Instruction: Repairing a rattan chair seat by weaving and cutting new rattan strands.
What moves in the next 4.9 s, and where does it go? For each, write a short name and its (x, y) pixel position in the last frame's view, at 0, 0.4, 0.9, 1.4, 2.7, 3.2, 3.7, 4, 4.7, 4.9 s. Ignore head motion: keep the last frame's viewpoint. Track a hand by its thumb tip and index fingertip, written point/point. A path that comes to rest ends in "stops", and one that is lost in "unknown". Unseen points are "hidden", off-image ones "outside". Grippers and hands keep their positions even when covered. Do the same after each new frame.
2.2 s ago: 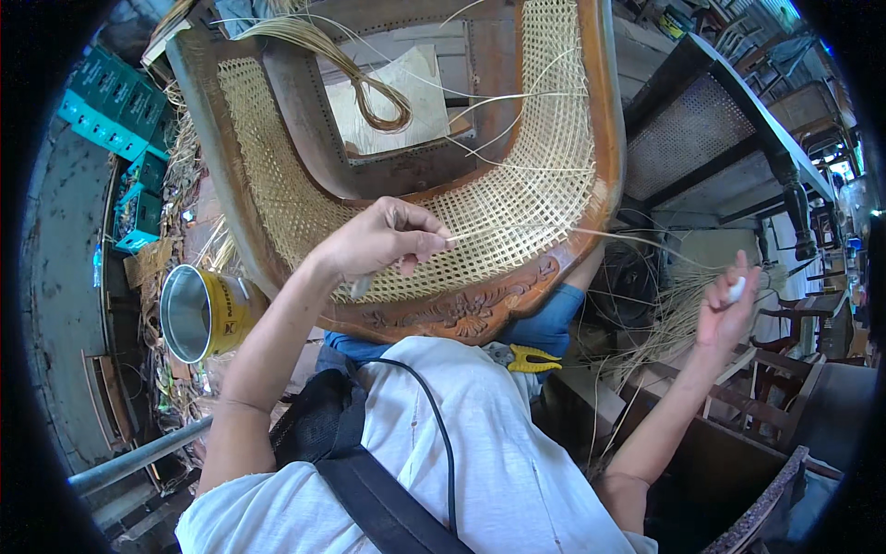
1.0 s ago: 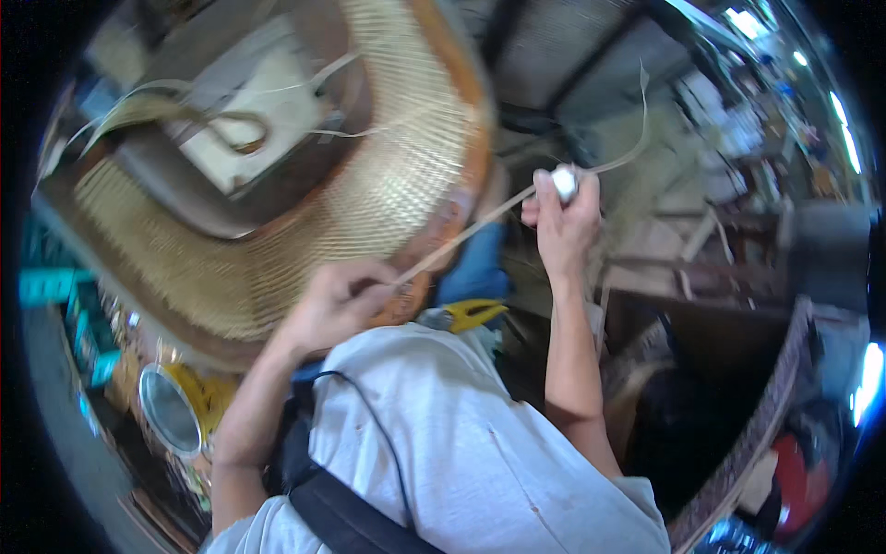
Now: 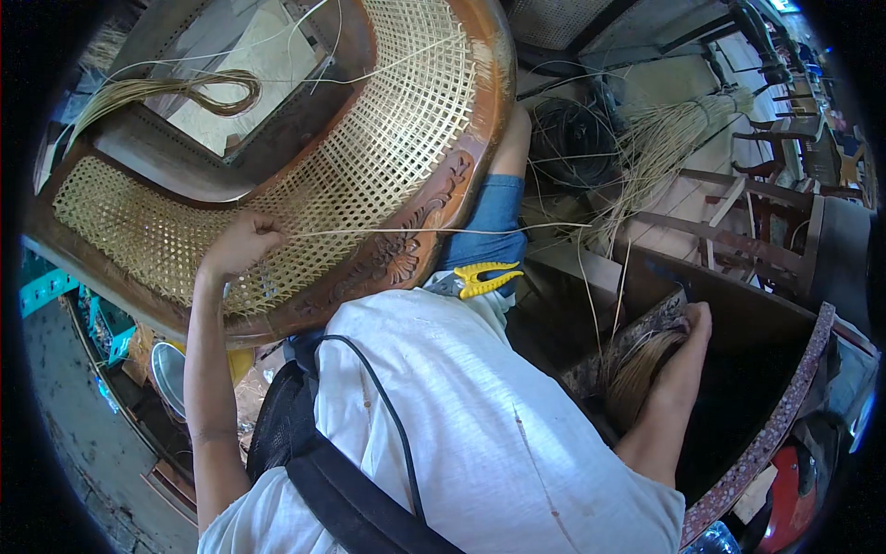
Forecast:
thin rattan strand: (415, 230) (409, 228) (393, 176) (287, 185) (213, 170) (211, 175) (204, 173) (216, 170) (245, 166) (246, 164)
slim metal weaving tool: (266, 287) (235, 299) (306, 261) (428, 210) (293, 191) (275, 180) (290, 193) (283, 183) (293, 196) (297, 197)
left hand: (281, 241)/(278, 244) (277, 243)/(277, 248) (306, 197)/(311, 202) (133, 156)/(135, 153) (268, 192)/(269, 189) (278, 192)/(280, 193) (268, 192)/(270, 190) (277, 186)/(273, 181) stops
right hand: (683, 293)/(682, 299) (661, 206)/(656, 224) (319, 294)/(323, 282) (412, 230)/(420, 236) (303, 191)/(298, 180) (287, 198)/(298, 187) (290, 199)/(294, 185) (295, 195)/(300, 191) (305, 191)/(309, 185) (302, 185)/(307, 178)

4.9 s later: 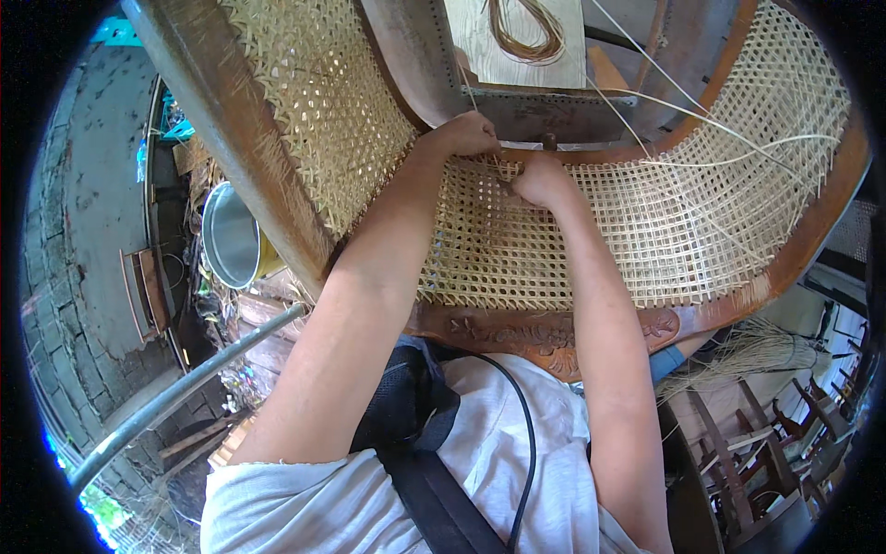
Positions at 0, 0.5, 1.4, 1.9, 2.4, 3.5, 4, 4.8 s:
thin rattan strand: (472, 100) (476, 99) (471, 107) (472, 111) (539, 180) (507, 158) (508, 169) (518, 184)
slim metal weaving tool: (505, 186) (503, 182) (493, 142) (488, 146) (582, 179) (514, 190) (517, 189) (546, 200)
left hand: (495, 149)/(487, 147) (499, 151)/(494, 142) (472, 160)/(490, 151) (470, 160)/(489, 151) (514, 174)/(517, 169) (504, 153)/(498, 151) (502, 162)/(504, 156) (500, 178)/(502, 173)
right hand: (522, 183)/(525, 175) (505, 184)/(516, 170) (505, 166)/(512, 161) (500, 169)/(507, 162) (571, 215)/(573, 202) (528, 191)/(533, 178) (522, 201)/(532, 191) (542, 216)/(546, 204)

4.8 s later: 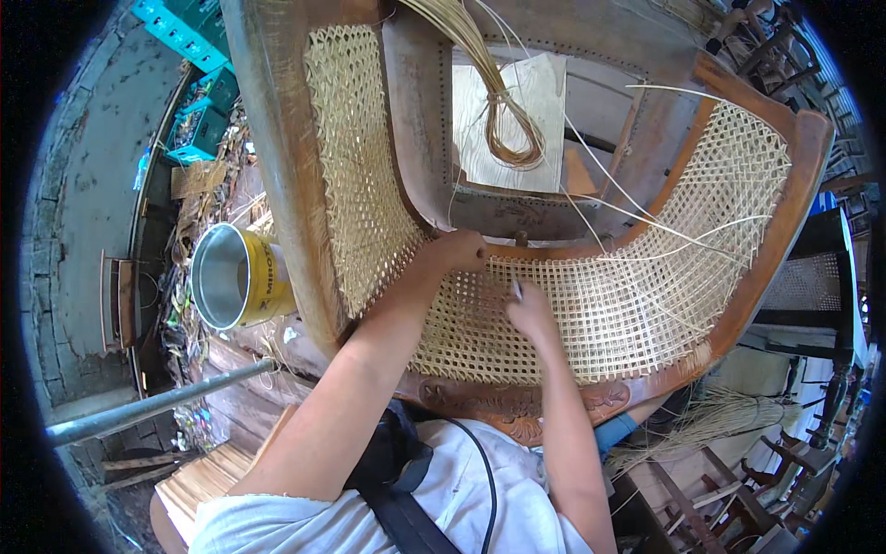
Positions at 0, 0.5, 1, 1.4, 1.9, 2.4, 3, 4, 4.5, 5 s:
thin rattan strand: (493, 274) (524, 269) (493, 268) (497, 275) (488, 273) (518, 274) (497, 278) (455, 230) (459, 244) (517, 308)
slim metal weaving tool: (516, 289) (548, 263) (497, 289) (498, 292) (498, 265) (541, 269) (501, 292) (499, 268) (517, 284) (596, 350)
left hand: (477, 267)/(479, 263) (516, 266)/(511, 267) (492, 260)/(484, 258) (490, 271)/(488, 265) (481, 270)/(487, 265) (515, 272)/(510, 270) (499, 268)/(492, 268) (492, 274)/(494, 266) (457, 221)/(447, 224) (452, 228)/(442, 226)
right hand: (512, 303)/(516, 293) (537, 279)/(541, 277) (511, 296)/(516, 289) (509, 301)/(513, 297) (502, 289)/(510, 281) (531, 279)/(540, 276) (510, 302)/(516, 294) (503, 295)/(509, 287) (511, 294)/(509, 298) (582, 369)/(583, 371)

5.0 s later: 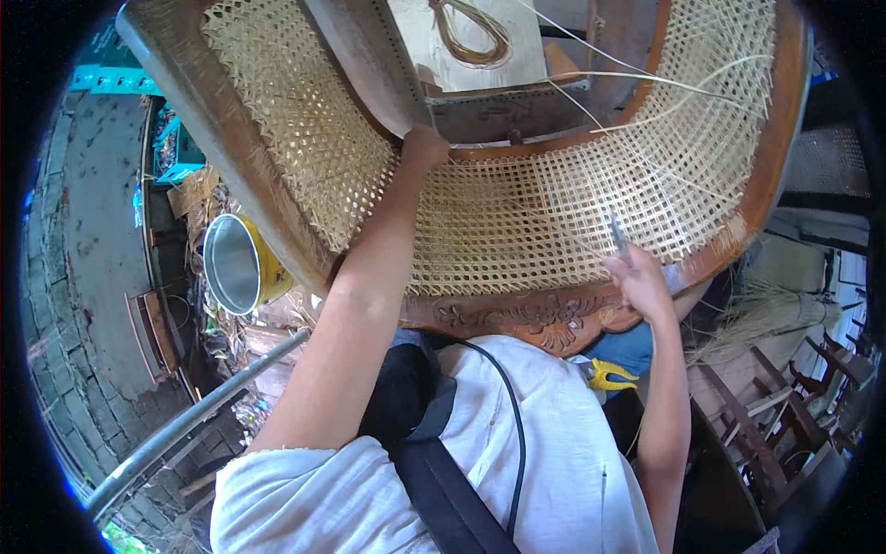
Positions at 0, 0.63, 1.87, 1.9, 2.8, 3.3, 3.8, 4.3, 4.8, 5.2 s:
thin rattan strand: (526, 211) (535, 212) (507, 182) (507, 181) (531, 199) (542, 190) (516, 192) (520, 191) (462, 161) (453, 155)
slim metal weaving tool: (620, 241) (653, 261) (514, 207) (514, 202) (564, 196) (571, 165) (530, 212) (527, 212) (521, 189) (518, 184)
left hand: (441, 147)/(432, 148) (605, 254)/(605, 248) (502, 175)/(500, 167) (501, 177)/(498, 169) (505, 183)/(497, 177) (534, 189)/(526, 191) (517, 184)/(511, 182) (519, 181)/(516, 178) (515, 200)/(520, 191) (512, 196)/(515, 183)
right hand: (609, 265)/(611, 267) (640, 269)/(639, 271) (523, 210)/(531, 205) (524, 207)/(532, 203) (559, 218)/(560, 209) (557, 190)/(562, 180) (541, 219)/(550, 217) (534, 221)/(541, 215) (525, 211)/(533, 204) (527, 215)/(535, 196)

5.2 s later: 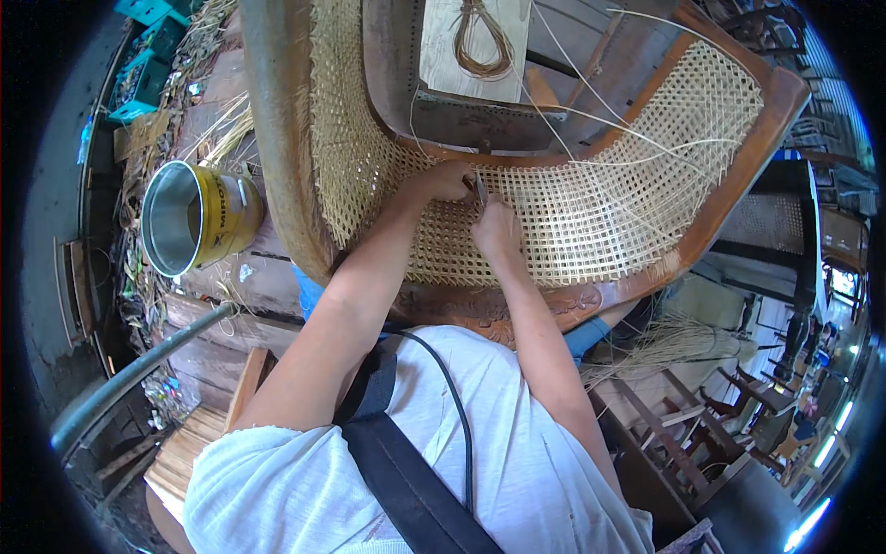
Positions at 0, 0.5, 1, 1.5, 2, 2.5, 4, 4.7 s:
thin rattan strand: (422, 152) (514, 214) (480, 208) (477, 209) (486, 211) (426, 155) (557, 230) (489, 209)
slim metal weaving tool: (480, 193) (540, 216) (493, 228) (485, 224) (496, 223) (490, 198) (603, 230) (499, 236)
left hand: (469, 201)/(473, 190) (498, 207)/(494, 200) (488, 203)/(477, 203) (486, 194)/(476, 197) (482, 210)/(482, 207) (476, 212)/(476, 204) (547, 231)/(548, 230) (487, 204)/(486, 197)
right hand: (484, 222)/(493, 206) (534, 230)/(531, 220) (506, 236)/(507, 237) (491, 233)/(495, 239) (498, 231)/(505, 233) (490, 226)/(499, 217) (583, 233)/(572, 238) (505, 242)/(509, 240)

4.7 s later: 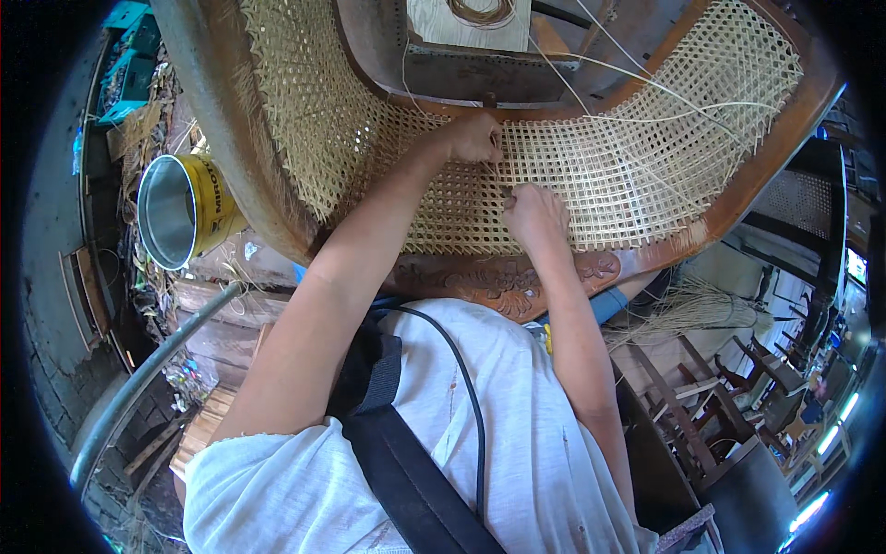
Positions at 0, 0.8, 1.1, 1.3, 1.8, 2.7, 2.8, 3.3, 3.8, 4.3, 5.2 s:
thin rattan strand: (497, 166) (505, 185) (553, 211) (566, 198) (505, 178) (507, 183) (526, 198) (549, 189) (509, 184) (518, 194) (571, 219)
slim metal weaving tool: (508, 197) (534, 194) (607, 226) (594, 197) (515, 200) (521, 184) (553, 201) (571, 207) (524, 209) (526, 210) (597, 205)
left hand: (494, 161)/(493, 153) (490, 180)/(493, 172) (516, 194)/(522, 187) (552, 190)/(558, 188) (505, 167)/(503, 161) (499, 188)/(497, 177) (503, 187)/(501, 176) (537, 179)/(535, 179) (510, 174)/(509, 172) (515, 185)/(513, 181) (559, 209)/(562, 209)
right hand: (515, 203)/(519, 201) (532, 207)/(534, 195) (591, 241)/(592, 226) (585, 209)/(588, 197) (530, 211)/(534, 212) (522, 208)/(529, 197) (552, 226)/(554, 211) (565, 211)/(575, 212) (533, 219)/(536, 222) (538, 221)/(536, 226) (578, 230)/(586, 213)

